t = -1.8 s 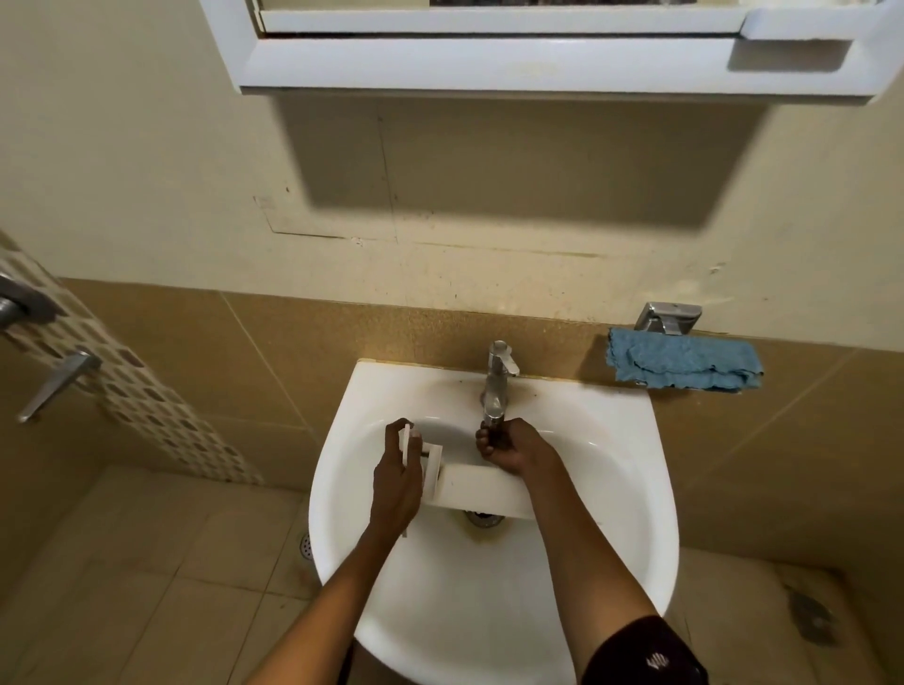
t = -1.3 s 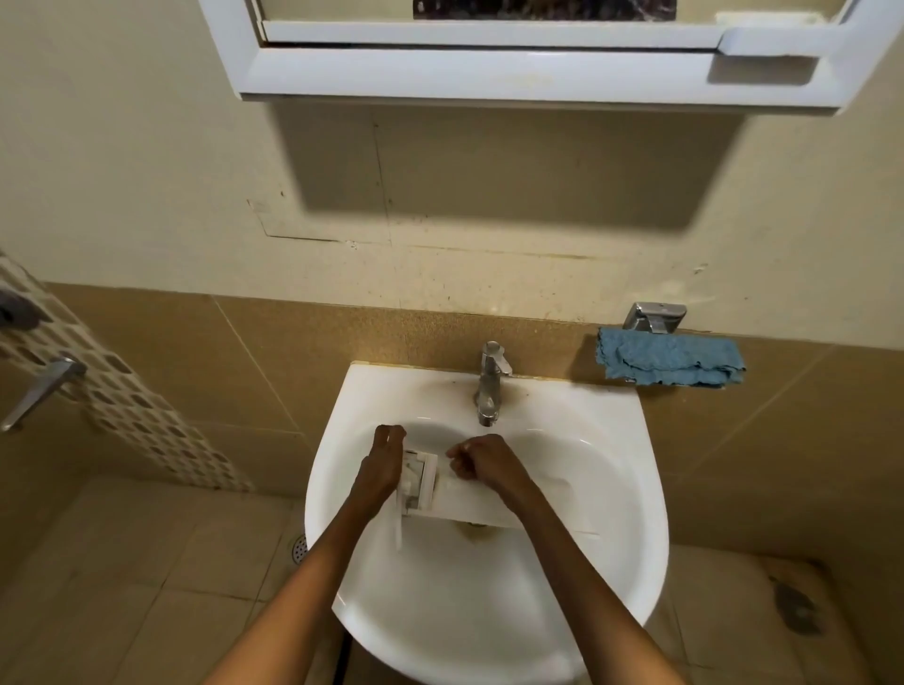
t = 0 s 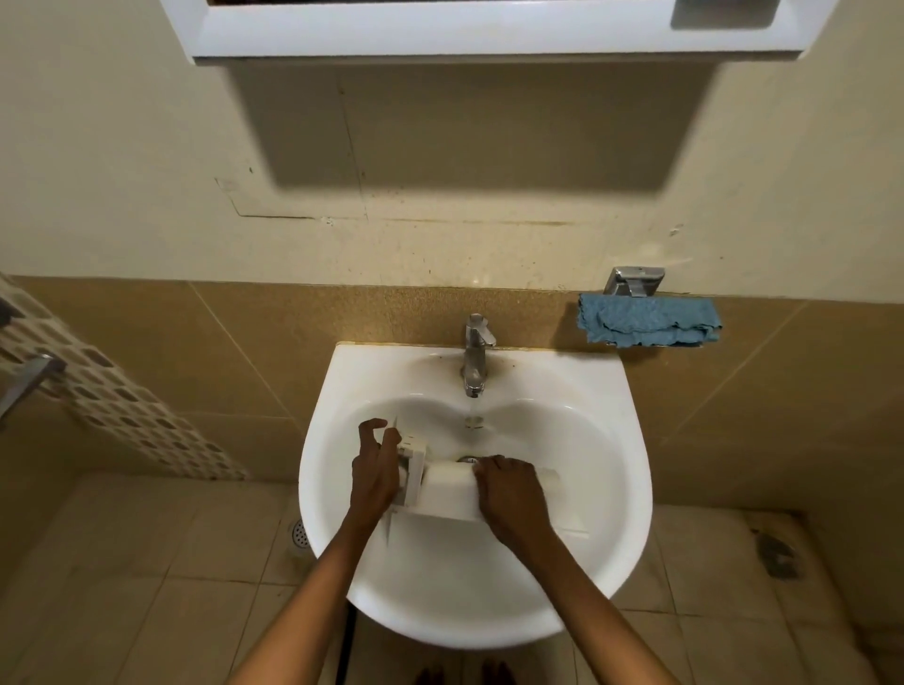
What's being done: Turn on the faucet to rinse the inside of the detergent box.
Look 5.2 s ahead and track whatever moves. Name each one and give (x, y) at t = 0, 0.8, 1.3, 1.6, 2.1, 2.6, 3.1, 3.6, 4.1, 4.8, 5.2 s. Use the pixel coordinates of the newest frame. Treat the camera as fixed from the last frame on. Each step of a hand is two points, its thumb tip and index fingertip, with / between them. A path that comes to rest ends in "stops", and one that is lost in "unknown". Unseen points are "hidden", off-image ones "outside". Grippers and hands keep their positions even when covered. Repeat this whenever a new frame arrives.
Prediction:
white plastic Whirlpool detergent drawer: (462, 489) (445, 480) stops
left hand: (392, 431)/(388, 421) (380, 438)/(377, 422) (408, 441)/(380, 435) stops
right hand: (480, 478)/(475, 497) (469, 500)/(471, 460) (473, 509)/(473, 469) (488, 409)/(474, 406) (439, 436)/(425, 443) (477, 457)/(466, 456) (439, 462)/(434, 458) (456, 484)/(450, 474) (456, 540)/(449, 512) (474, 416)/(468, 403) (455, 444)/(447, 451)

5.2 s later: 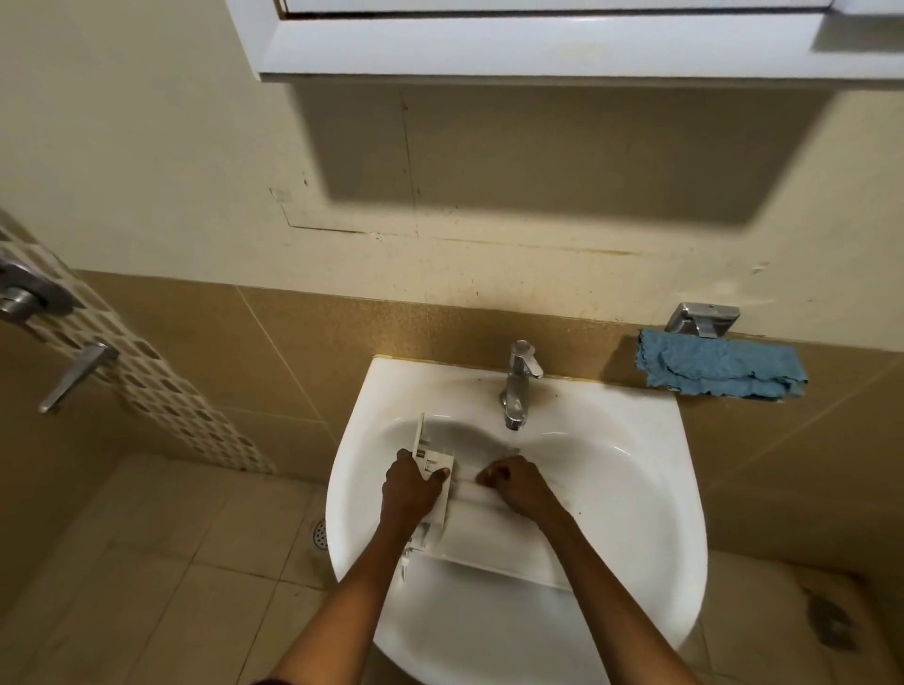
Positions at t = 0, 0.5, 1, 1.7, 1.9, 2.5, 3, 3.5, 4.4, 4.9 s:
left hand: (444, 468)/(414, 461) (451, 472)/(415, 460) (453, 474)/(416, 461) (452, 475)/(416, 463) (452, 476)/(415, 462) (452, 476)/(417, 462) (452, 474)/(416, 462) (449, 463)/(419, 463) (438, 461)/(414, 465) (415, 435)/(428, 467)
right hand: (489, 476)/(480, 482) (492, 489)/(475, 481) (532, 491)/(517, 485) (522, 455)/(508, 460) (513, 448)/(503, 438) (520, 476)/(518, 474) (531, 471)/(527, 472) (525, 446)/(511, 436) (484, 486)/(459, 476) (504, 436)/(501, 426)

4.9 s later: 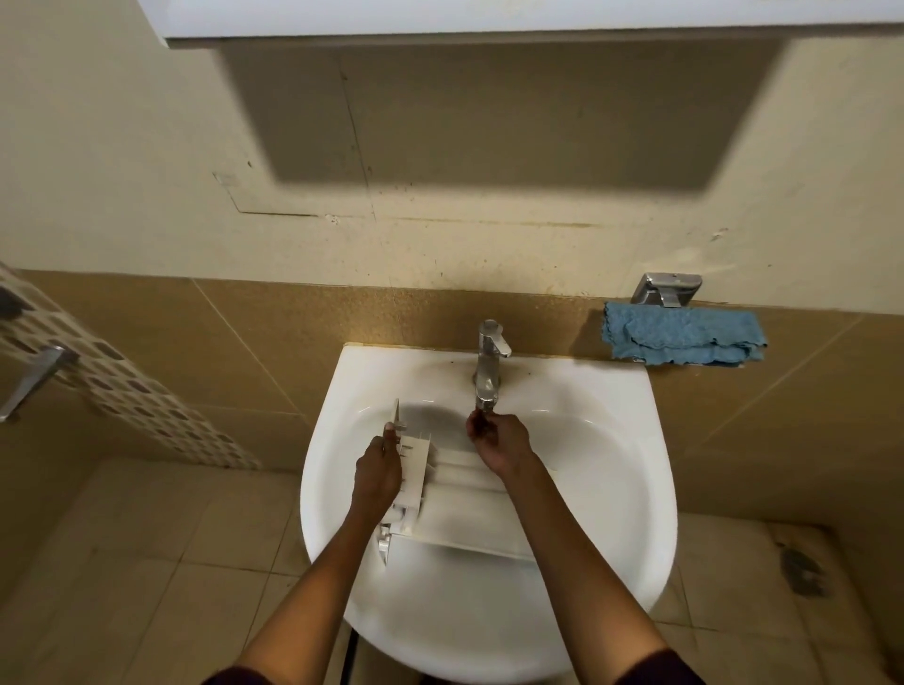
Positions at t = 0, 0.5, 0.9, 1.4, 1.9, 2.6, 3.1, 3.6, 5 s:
left hand: (385, 422)/(402, 453) (372, 419)/(400, 451) (407, 430)/(387, 433) (377, 417)/(396, 439) (380, 424)/(399, 447) (373, 425)/(395, 444) (379, 429)/(394, 439) (432, 464)/(403, 447) (419, 491)/(397, 437)
right hand: (477, 417)/(473, 407) (395, 493)/(403, 431) (395, 476)/(406, 437) (392, 459)/(406, 436) (466, 422)/(460, 420) (431, 459)/(412, 473) (411, 488)/(405, 448) (494, 419)/(482, 414) (440, 418)/(440, 415)

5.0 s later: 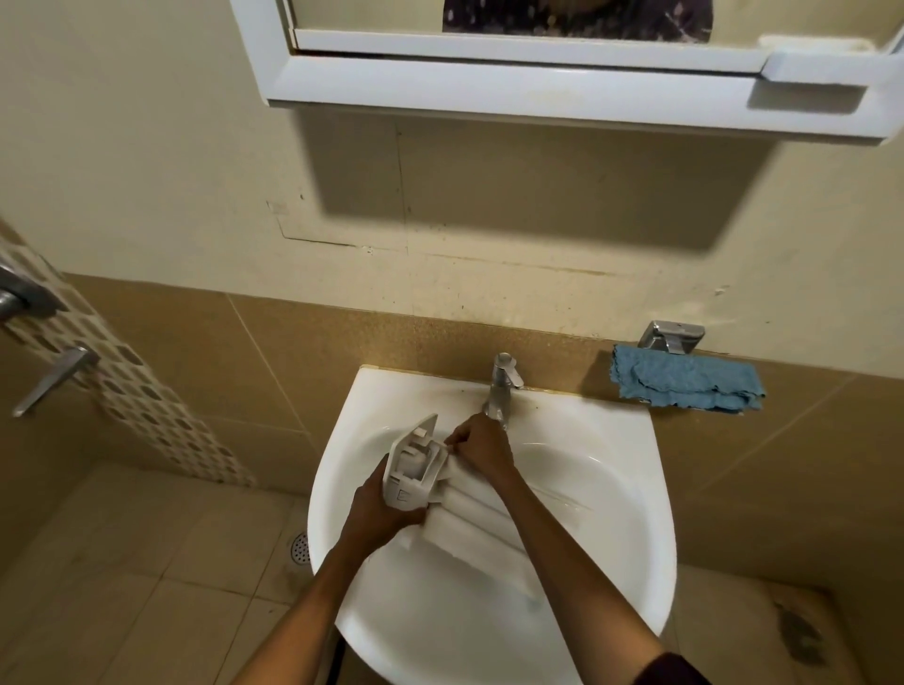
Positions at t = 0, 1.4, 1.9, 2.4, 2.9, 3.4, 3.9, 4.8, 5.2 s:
white plastic Whirlpool detergent drawer: (470, 511) (468, 511) (464, 512) (461, 503) (470, 504) (466, 508) (464, 506) (467, 486) (458, 477)
left hand: (428, 513)/(409, 458) (427, 522)/(407, 474) (427, 526)/(410, 474) (436, 522)/(415, 473) (427, 515)/(417, 475) (431, 510)/(418, 469) (429, 513)/(418, 472) (431, 485)/(436, 412) (424, 474)/(439, 414)
right hand: (451, 444)/(450, 441) (444, 424)/(423, 431) (514, 454)/(500, 454) (492, 443)/(488, 431) (524, 432)/(527, 421) (443, 430)/(448, 432) (454, 441)/(451, 441) (504, 437)/(482, 427) (507, 450)/(502, 439)

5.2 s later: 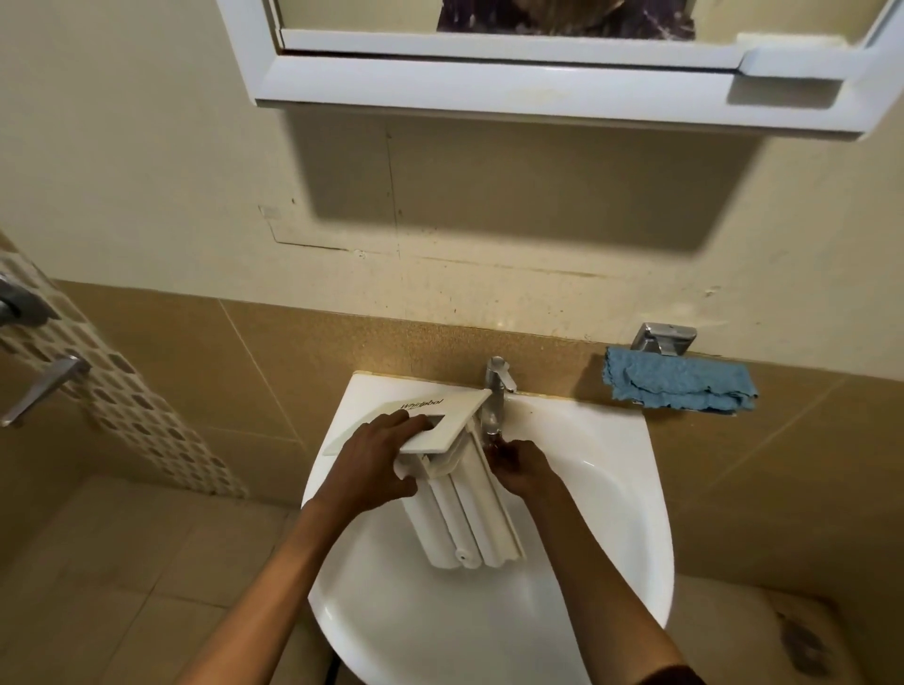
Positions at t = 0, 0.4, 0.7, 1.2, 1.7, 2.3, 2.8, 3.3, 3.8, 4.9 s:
white plastic Whirlpool detergent drawer: (451, 482) (439, 479) (440, 478) (441, 477) (443, 481) (425, 472) (420, 466) (412, 456) (411, 447) (429, 454)
left hand: (416, 479)/(432, 418) (404, 479)/(416, 413) (405, 472)/(422, 406) (396, 466)/(418, 408) (399, 471)/(436, 418) (375, 394)/(398, 389) (432, 444)/(388, 411) (432, 424)/(406, 383) (433, 419)/(412, 377) (459, 428)/(448, 389)
right hand: (501, 455)/(496, 443) (498, 450)/(489, 442) (509, 456)/(510, 441) (495, 473)/(488, 478) (493, 384)/(478, 411) (425, 452)/(417, 441) (381, 482)/(379, 454) (493, 466)/(484, 455) (485, 464)/(483, 453) (508, 406)/(492, 416)

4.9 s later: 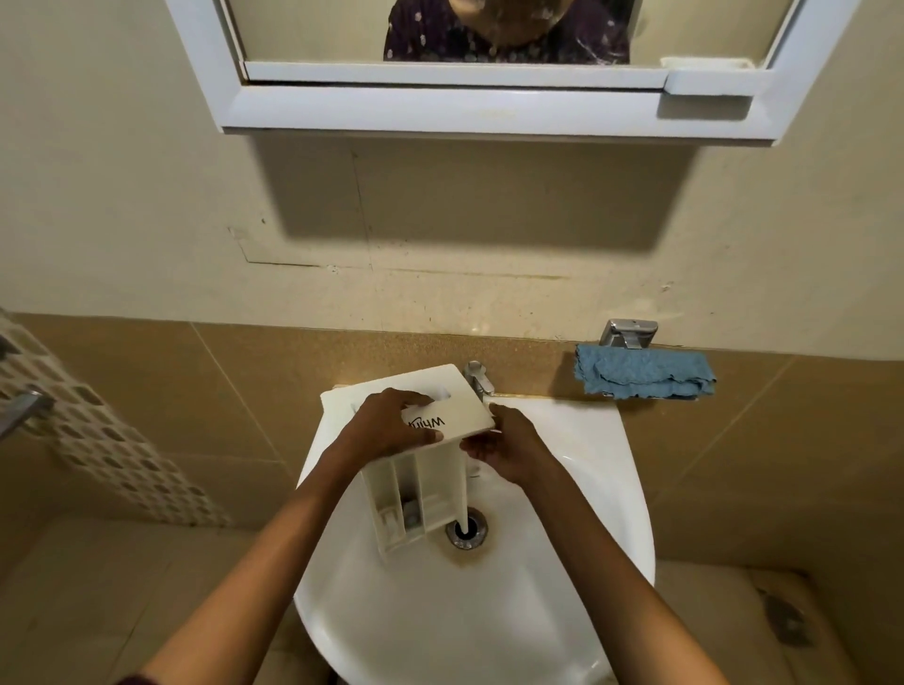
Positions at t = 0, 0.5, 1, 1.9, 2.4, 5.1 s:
white plastic Whirlpool detergent drawer: (412, 460) (408, 459) (400, 455) (399, 452) (414, 461) (390, 456)
left hand: (440, 433)/(427, 395) (350, 392)/(324, 400) (324, 402)/(342, 421) (299, 405)/(338, 407) (336, 393)/(371, 400) (299, 414)/(338, 432)
right hand: (487, 408)/(472, 419) (468, 400)/(456, 413) (499, 451)/(483, 455) (490, 455)/(482, 453) (437, 362)/(423, 346) unknown

